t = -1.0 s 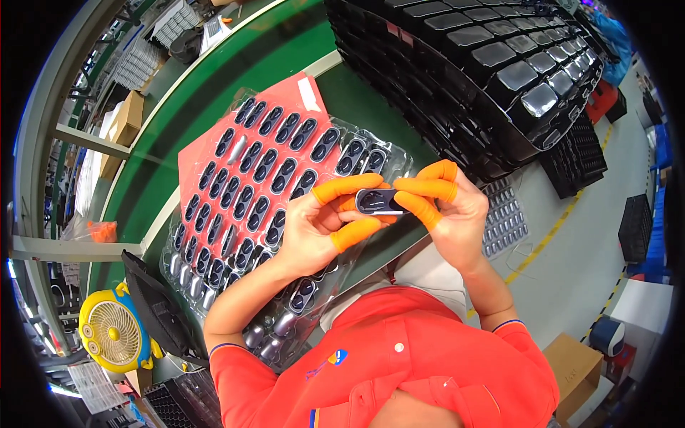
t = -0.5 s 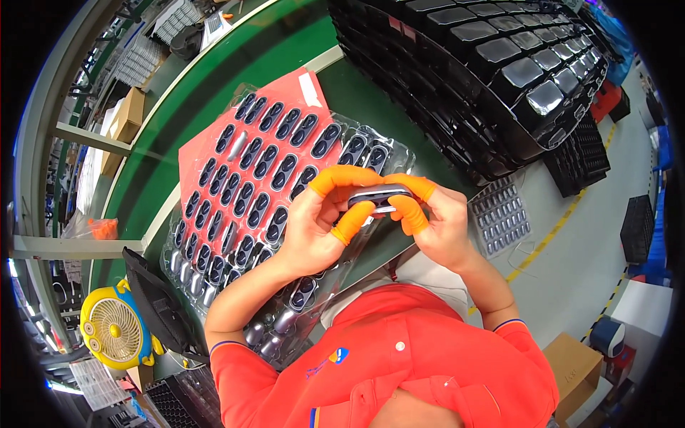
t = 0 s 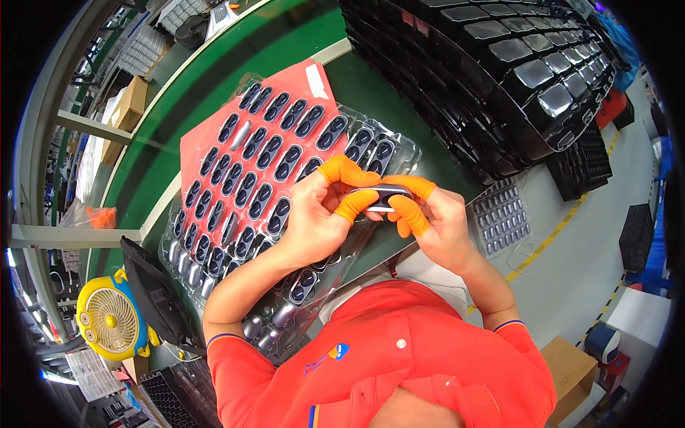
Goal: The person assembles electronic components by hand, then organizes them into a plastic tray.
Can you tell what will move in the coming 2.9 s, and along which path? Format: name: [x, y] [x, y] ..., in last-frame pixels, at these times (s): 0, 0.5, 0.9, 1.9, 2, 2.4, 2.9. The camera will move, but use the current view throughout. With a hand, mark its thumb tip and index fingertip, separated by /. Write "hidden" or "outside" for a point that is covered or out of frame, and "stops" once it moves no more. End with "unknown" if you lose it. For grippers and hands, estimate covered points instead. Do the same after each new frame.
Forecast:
dark oval camera lens cover with silver rim: [381, 197] [383, 204] [393, 190] [397, 191] [395, 191] [390, 203] [403, 207]
left hand: [374, 195]/[376, 179] [381, 209]/[378, 201] [388, 193]/[391, 185] [387, 195]/[393, 181] [386, 192]/[390, 180] [391, 200]/[389, 197] [393, 215]/[392, 208]
right hand: [397, 200]/[388, 184] [393, 204]/[392, 184] [406, 185]/[404, 174] [423, 179]/[406, 182] [430, 175]/[407, 177] [410, 199]/[396, 182] [433, 195]/[399, 181]

